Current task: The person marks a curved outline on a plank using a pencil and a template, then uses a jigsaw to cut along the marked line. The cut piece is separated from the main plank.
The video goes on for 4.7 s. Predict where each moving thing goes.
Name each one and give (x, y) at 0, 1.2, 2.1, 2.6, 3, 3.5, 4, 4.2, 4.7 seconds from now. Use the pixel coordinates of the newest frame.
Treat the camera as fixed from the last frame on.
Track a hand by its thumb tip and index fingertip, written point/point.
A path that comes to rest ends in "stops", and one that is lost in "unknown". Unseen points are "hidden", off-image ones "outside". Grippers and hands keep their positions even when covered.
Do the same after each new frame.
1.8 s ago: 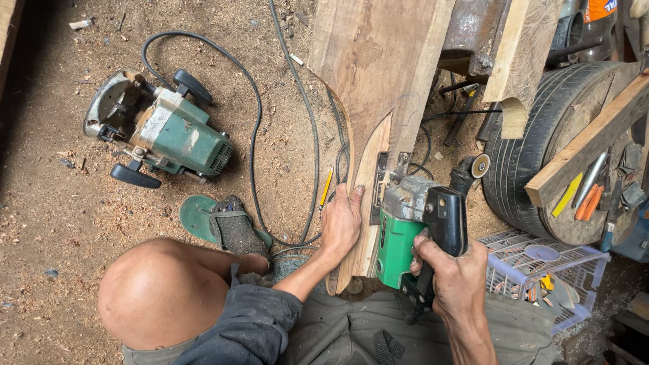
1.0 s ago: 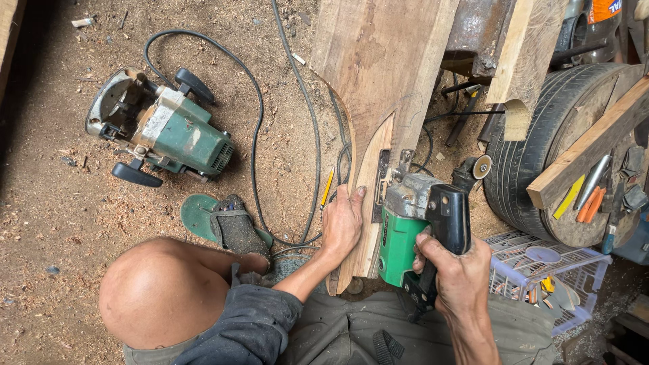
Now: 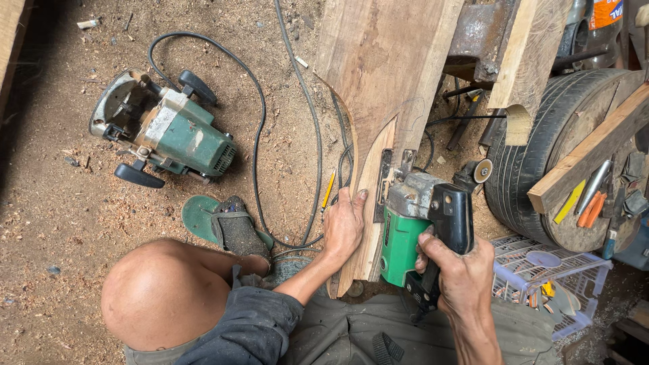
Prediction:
green and black jigsaw: (420, 228) (421, 223) (422, 217) (423, 215) (423, 213) (425, 211) stops
wooden plank with curved cut: (382, 98) (385, 95) (387, 90) stops
right hand: (425, 239)/(424, 236) (425, 233)/(425, 230) (426, 227)/(425, 224) (427, 225)/(427, 222) stops

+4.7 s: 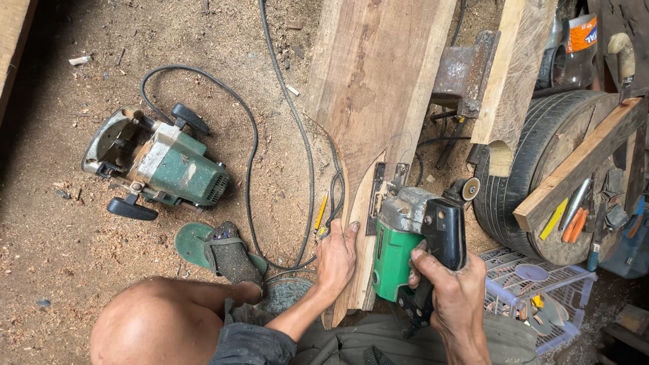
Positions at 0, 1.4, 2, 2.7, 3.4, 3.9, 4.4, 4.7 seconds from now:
green and black jigsaw: (413, 242) (414, 235) (416, 232) (415, 227) (415, 221) (414, 219) (412, 215) (418, 231)
right hand: (417, 254)/(417, 249) (419, 246)/(419, 242) (421, 244)/(421, 239) (422, 239)/(422, 233) (422, 233)/(422, 227) (420, 230)/(421, 223) (417, 219)/(416, 216) (426, 221)/(424, 220)

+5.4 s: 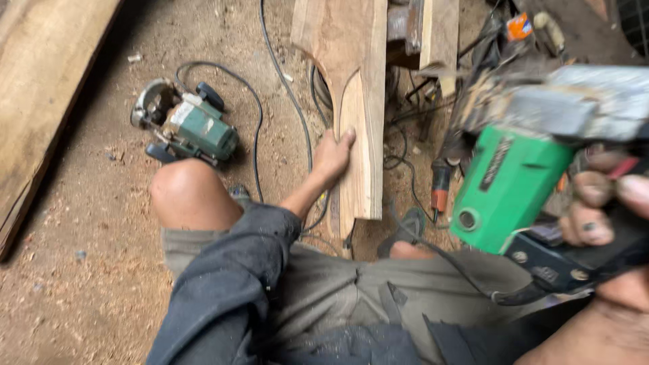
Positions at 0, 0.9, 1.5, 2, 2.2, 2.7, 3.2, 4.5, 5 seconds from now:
green and black jigsaw: (548, 167) (455, 190) (444, 193) (446, 196) (445, 193) (449, 178) (452, 137) (428, 124) (426, 120)
wooden plank with curved cut: (353, 61) (359, 72) (434, 106) (426, 93) (372, 77) (365, 82) (346, 94) stops
left hand: (352, 130)/(340, 137) (337, 162)/(330, 166) (418, 81)/(412, 83) (426, 47)/(415, 52) (361, 135)/(352, 141) (349, 208)/(335, 201) (362, 159)/(324, 154) (361, 167)/(327, 159) (361, 167)/(328, 158)
right hand: (625, 189)/(599, 173) (469, 178)/(467, 177) (455, 178)/(452, 176) (456, 180)/(455, 179) (452, 182)/(450, 178) (451, 180)/(453, 178) (469, 150)/(473, 144) (459, 136)/(442, 123) (457, 134)/(444, 122)

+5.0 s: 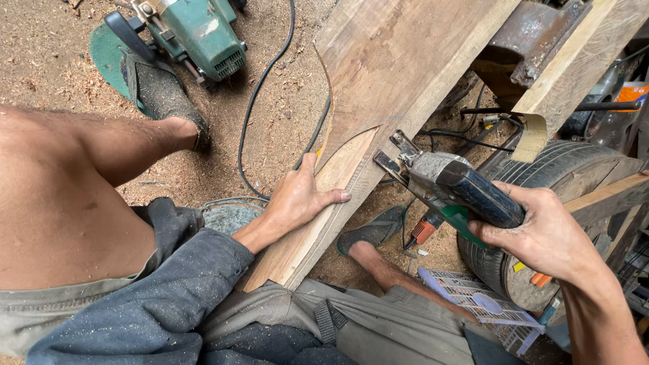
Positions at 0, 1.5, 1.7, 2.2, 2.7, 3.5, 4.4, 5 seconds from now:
green and black jigsaw: (451, 190) (445, 193) (445, 192) (441, 191) (439, 187) (437, 184) (435, 179) (433, 176)
right hand: (476, 232)/(469, 204) (469, 236)/(466, 221) (468, 234)/(463, 217) (465, 231)/(464, 222) (462, 228)/(460, 215) (462, 225)/(458, 210) (458, 219)/(453, 196) (456, 216)/(452, 196)

